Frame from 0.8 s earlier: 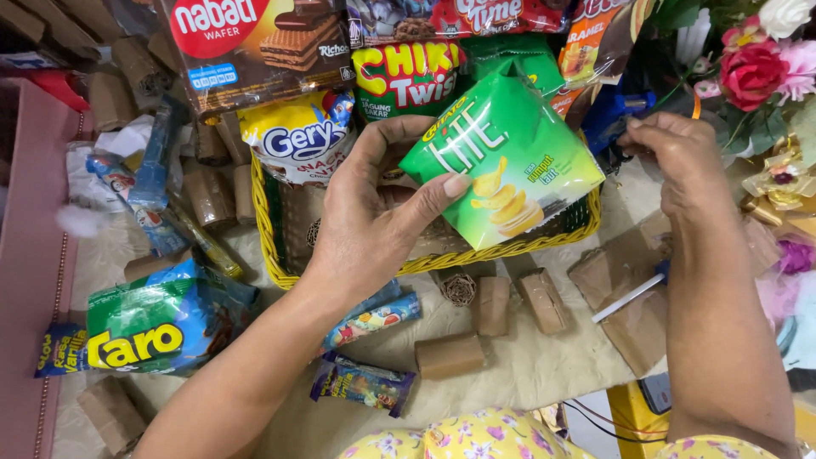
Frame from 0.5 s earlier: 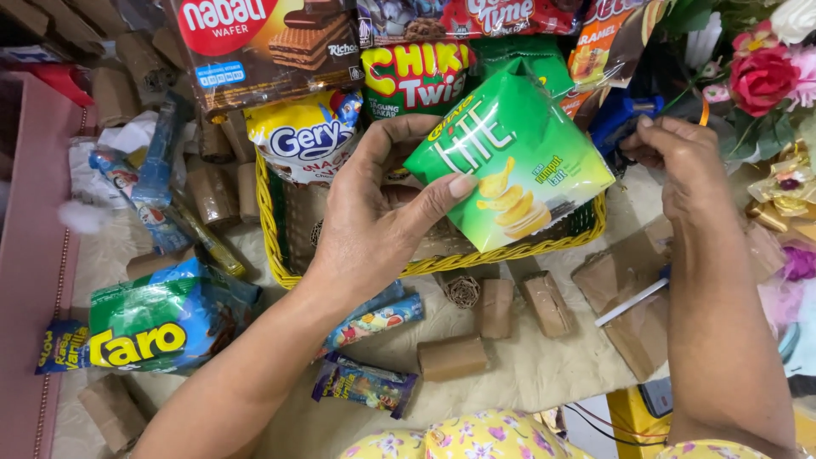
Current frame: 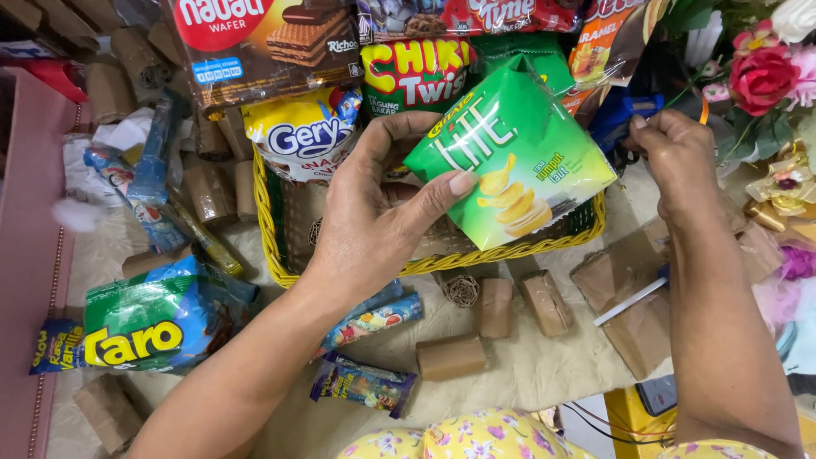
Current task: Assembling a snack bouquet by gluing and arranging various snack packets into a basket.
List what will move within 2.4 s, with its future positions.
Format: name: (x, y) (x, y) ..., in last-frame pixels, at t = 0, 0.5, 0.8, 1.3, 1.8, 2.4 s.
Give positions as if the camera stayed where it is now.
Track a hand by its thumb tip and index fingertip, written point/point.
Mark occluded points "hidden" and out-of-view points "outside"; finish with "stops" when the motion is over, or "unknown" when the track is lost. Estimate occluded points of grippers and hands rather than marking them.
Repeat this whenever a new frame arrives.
green Chitato Lite chip bag: (513, 154) (509, 153) (512, 145) (527, 149) (515, 198) (515, 223)
left hand: (465, 178)/(438, 130) (456, 174)/(437, 133) (453, 172)/(436, 130) (471, 194)/(440, 132) (543, 305)/(455, 124) (536, 301)/(453, 154)
right hand: (633, 122)/(634, 140) (645, 139)/(647, 151) (630, 250)/(615, 254) (599, 224)/(592, 232) (539, 276)/(530, 252) (531, 302)/(545, 305)

